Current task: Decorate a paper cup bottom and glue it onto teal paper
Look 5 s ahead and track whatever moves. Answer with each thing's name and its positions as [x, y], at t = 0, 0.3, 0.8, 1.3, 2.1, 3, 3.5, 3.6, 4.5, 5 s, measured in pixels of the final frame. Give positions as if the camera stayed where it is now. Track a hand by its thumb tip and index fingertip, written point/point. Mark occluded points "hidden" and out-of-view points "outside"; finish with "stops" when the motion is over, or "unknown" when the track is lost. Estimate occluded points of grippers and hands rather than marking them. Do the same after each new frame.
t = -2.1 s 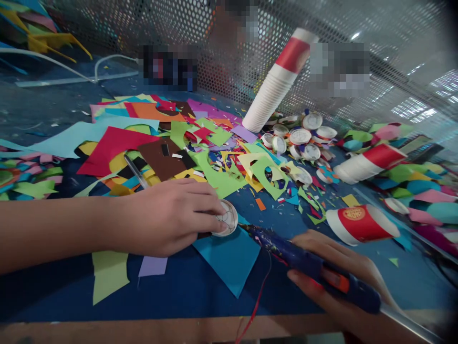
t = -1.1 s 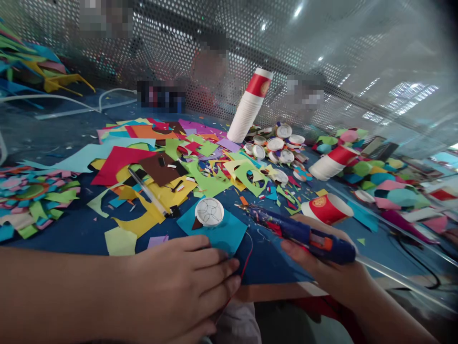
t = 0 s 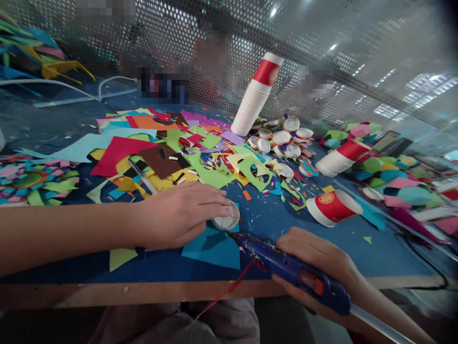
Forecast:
blue hot glue gun: [292, 271] [293, 277] [296, 275] [295, 272] [298, 274] [302, 274] [303, 266] [303, 264] [309, 254] [299, 260]
left hand: [208, 215]/[230, 213] [214, 218]/[224, 226] [212, 221]/[225, 227] [212, 219]/[224, 228] [212, 219]/[223, 228] [209, 219]/[224, 228] [210, 220]/[224, 228] [211, 220]/[226, 228] [215, 242]/[227, 224] [205, 228]/[227, 230]
right hand: [276, 270]/[277, 263] [283, 273]/[281, 268] [282, 268]/[283, 265] [283, 262]/[283, 261] [290, 246]/[291, 265] [294, 247]/[295, 264] [287, 255]/[292, 262] [286, 260]/[289, 258] [291, 257]/[288, 247] [287, 265]/[287, 257]

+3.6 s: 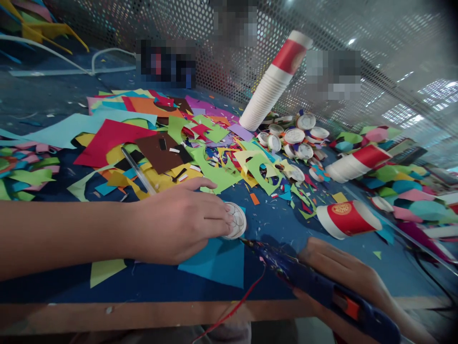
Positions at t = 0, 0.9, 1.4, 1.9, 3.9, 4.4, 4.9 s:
blue hot glue gun: [317, 287] [329, 278] [316, 285] [316, 292] [311, 290] stops
left hand: [215, 230]/[231, 239] [218, 255]/[233, 233] [207, 237]/[232, 241] [210, 281]/[233, 242] [214, 285]/[229, 238] stops
right hand: [297, 278]/[300, 278] [304, 278]/[302, 267] [300, 288]/[301, 280] [297, 284]/[302, 285] [297, 281]/[302, 283] unknown

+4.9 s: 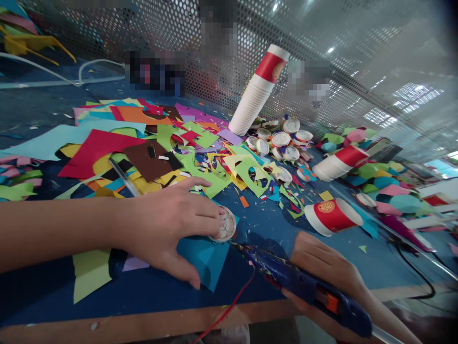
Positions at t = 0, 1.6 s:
white paper cup bottom: [222, 224] [227, 241]
teal paper sheet: [206, 253] [207, 239]
left hand: [205, 290]/[219, 241] [192, 266]/[217, 198]

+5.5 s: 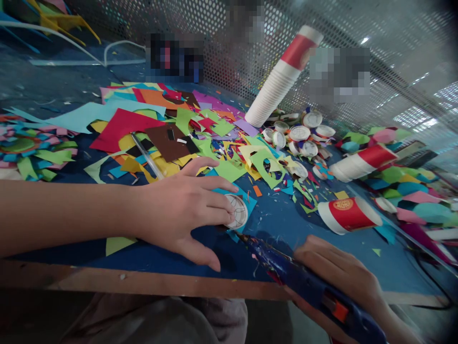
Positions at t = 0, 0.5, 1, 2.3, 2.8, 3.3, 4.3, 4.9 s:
blue hot glue gun: [308, 288] [310, 292] [310, 290] [308, 290] hidden hidden [321, 275] [330, 281]
teal paper sheet: [230, 199] [230, 198] [231, 197] [231, 198] [232, 199] [232, 197] [240, 208] [241, 211]
left hand: [223, 269]/[231, 224] [220, 270]/[231, 226] [220, 269]/[231, 224] [223, 272]/[233, 226] [222, 270]/[232, 223] [223, 272]/[233, 226] [243, 254]/[234, 222] [243, 240]/[237, 217]
right hand: [293, 273]/[294, 271] [291, 279]/[284, 263] [295, 274]/[291, 270] [295, 273]/[295, 274] unknown

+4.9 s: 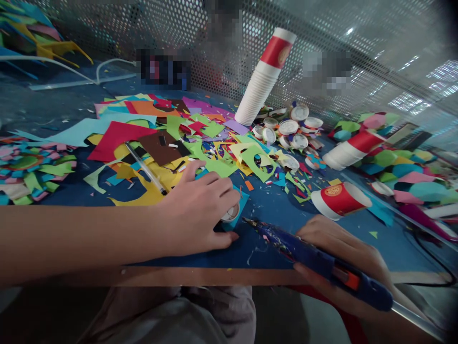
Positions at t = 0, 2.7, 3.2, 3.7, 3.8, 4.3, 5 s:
blue hot glue gun: [318, 261] hidden hidden [300, 256] [301, 254] [300, 247] [289, 255]
white paper cup bottom: [228, 206] [224, 200] [224, 200] [224, 200] [224, 200] [224, 200] [218, 201]
teal paper sheet: [232, 204] [231, 197] [231, 196] [231, 195] [231, 195] [233, 197] [227, 197]
left hand: [235, 231]/[229, 211] [213, 196]/[223, 214] [215, 194]/[221, 213] [212, 195]/[222, 214] [212, 196]/[222, 214] [218, 209]/[222, 215] [202, 202]/[209, 217]

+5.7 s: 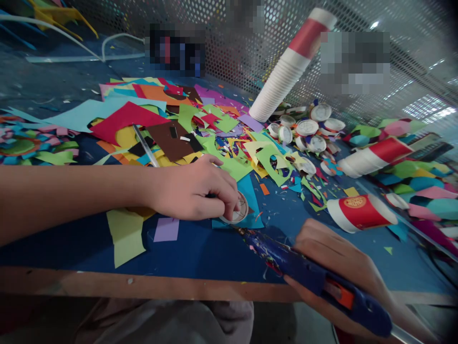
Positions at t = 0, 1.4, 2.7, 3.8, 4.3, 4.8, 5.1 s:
left hand: [221, 203]/[223, 226] [222, 207]/[226, 227] [233, 213]/[216, 216] [228, 216]/[229, 221] stops

